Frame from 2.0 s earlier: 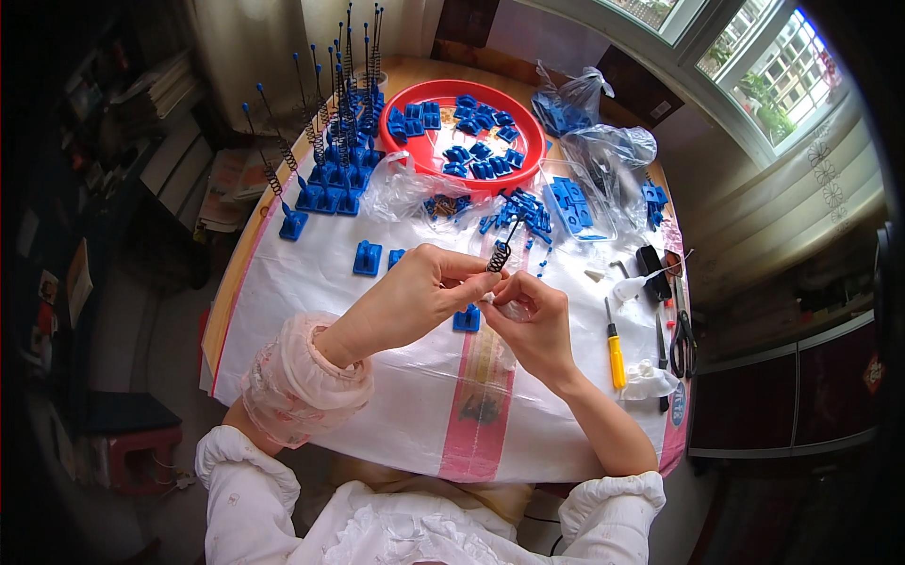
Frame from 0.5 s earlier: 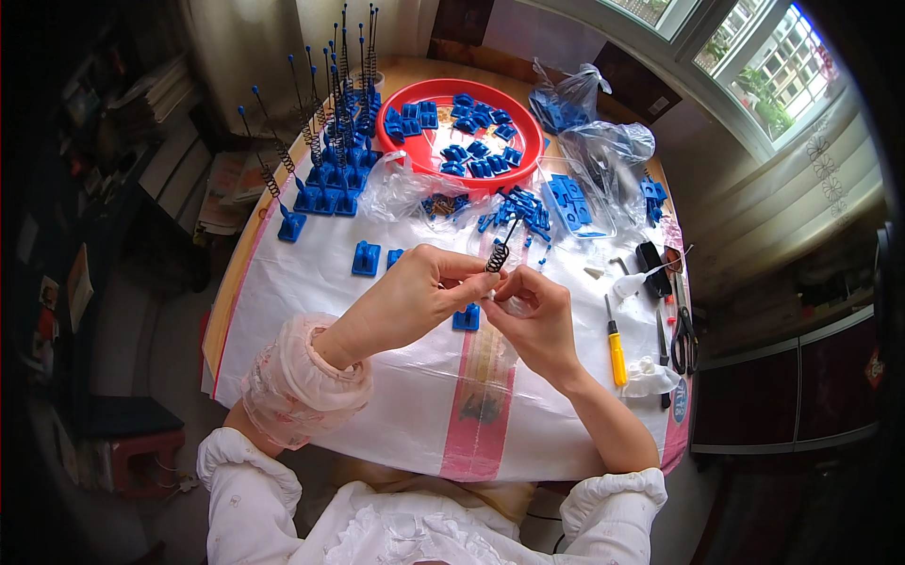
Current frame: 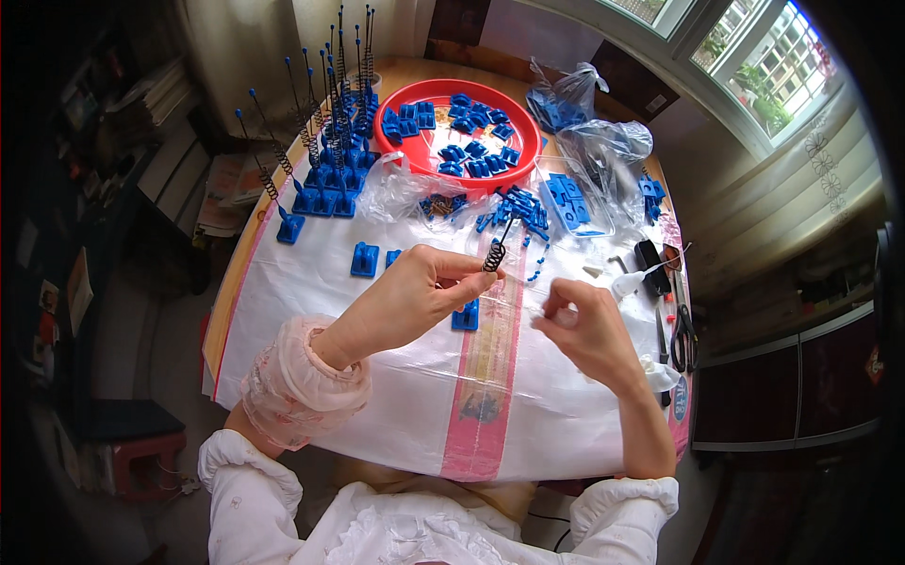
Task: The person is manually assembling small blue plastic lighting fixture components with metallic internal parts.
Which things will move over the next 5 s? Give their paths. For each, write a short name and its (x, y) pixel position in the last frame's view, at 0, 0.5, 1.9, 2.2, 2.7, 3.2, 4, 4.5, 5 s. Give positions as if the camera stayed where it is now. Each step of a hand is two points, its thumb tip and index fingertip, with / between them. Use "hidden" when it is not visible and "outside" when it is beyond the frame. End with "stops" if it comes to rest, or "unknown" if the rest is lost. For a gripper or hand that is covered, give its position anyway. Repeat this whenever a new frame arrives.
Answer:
crumpled white tissue: (563, 319) hidden (595, 361) stops
left hand: (492, 279)/(501, 276) (494, 281)/(502, 278) (495, 281)/(504, 273) (491, 283)/(498, 275) (490, 284)/(497, 272) (478, 306)/(480, 271) (467, 326)/(469, 300) stops
right hand: (540, 322)/(549, 311) (526, 304)/(529, 293) (489, 291)/(491, 278) (488, 292)/(490, 277) (489, 291)/(489, 279) stops

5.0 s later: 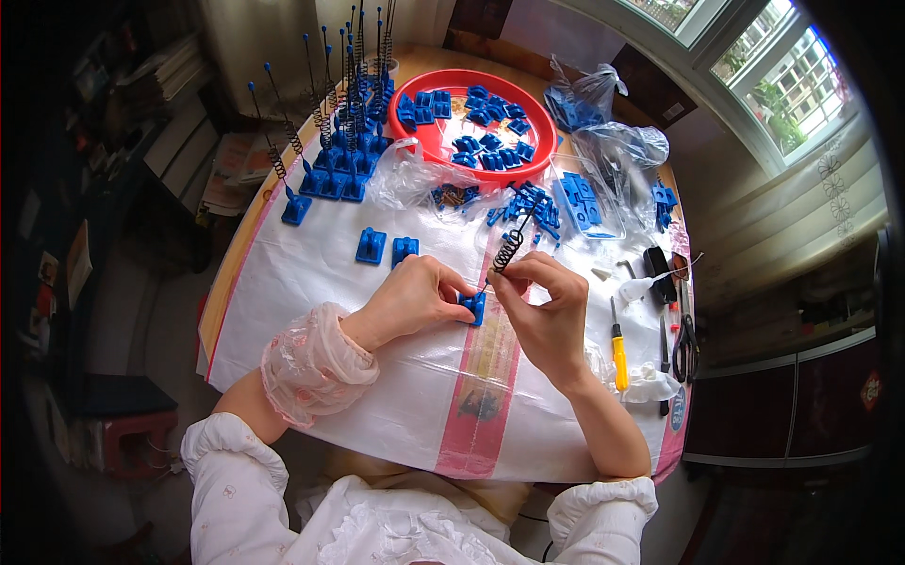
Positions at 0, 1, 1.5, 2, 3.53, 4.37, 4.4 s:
left hand: (472, 319)/(471, 296) (471, 320)/(473, 294) (473, 318)/(474, 295) (475, 314)/(473, 295) (438, 206)/(449, 201) (380, 148)/(382, 138) (381, 146)/(382, 138)

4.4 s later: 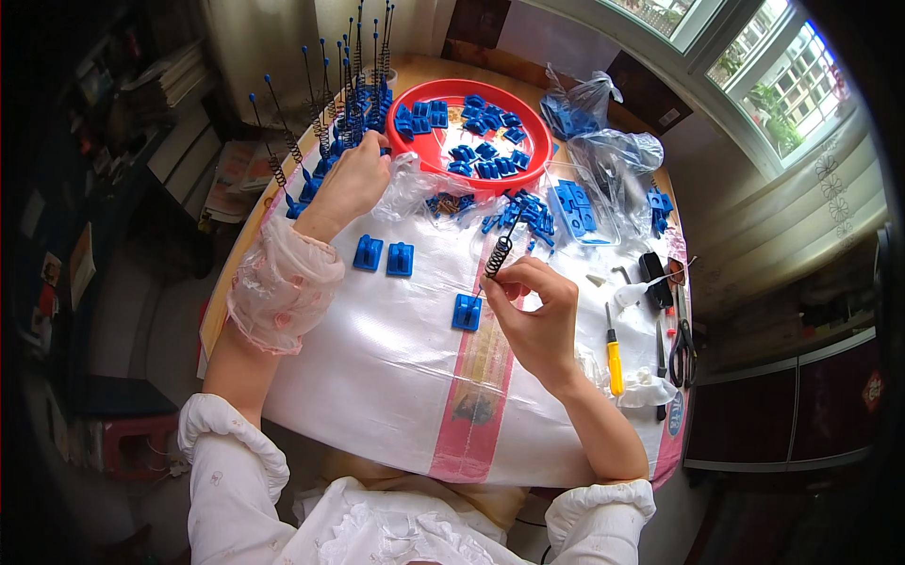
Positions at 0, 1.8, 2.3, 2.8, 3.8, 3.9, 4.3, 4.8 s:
left hand: (380, 156)/(381, 148) (406, 161)/(412, 157) (404, 162)/(408, 161) (407, 167)/(412, 164) (428, 149)/(430, 146) (447, 162)/(448, 153) (471, 291)/(490, 246) (486, 289)/(494, 255)

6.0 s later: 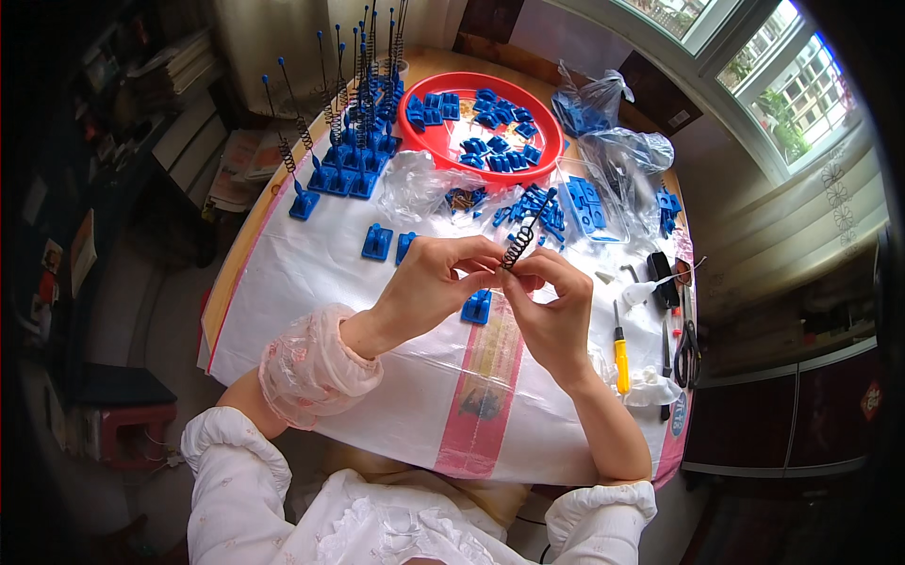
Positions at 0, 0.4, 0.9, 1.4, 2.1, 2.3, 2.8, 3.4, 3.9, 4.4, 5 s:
white glue bottle with thin nozzle: (639, 292) (639, 292) (639, 292) (639, 292) (639, 292) (638, 295) (640, 293) (618, 311) (622, 319) (619, 320) (615, 323)
right hand: (504, 276)/(508, 270) (502, 273)/(505, 265) (503, 272)/(505, 265) (543, 268)/(545, 259) (635, 296)/(663, 292) (631, 291)/(654, 286) (630, 287)/(640, 285) (607, 315)/(612, 310) (609, 320)/(606, 319) (612, 321)/(613, 328) (608, 324)/(610, 334)

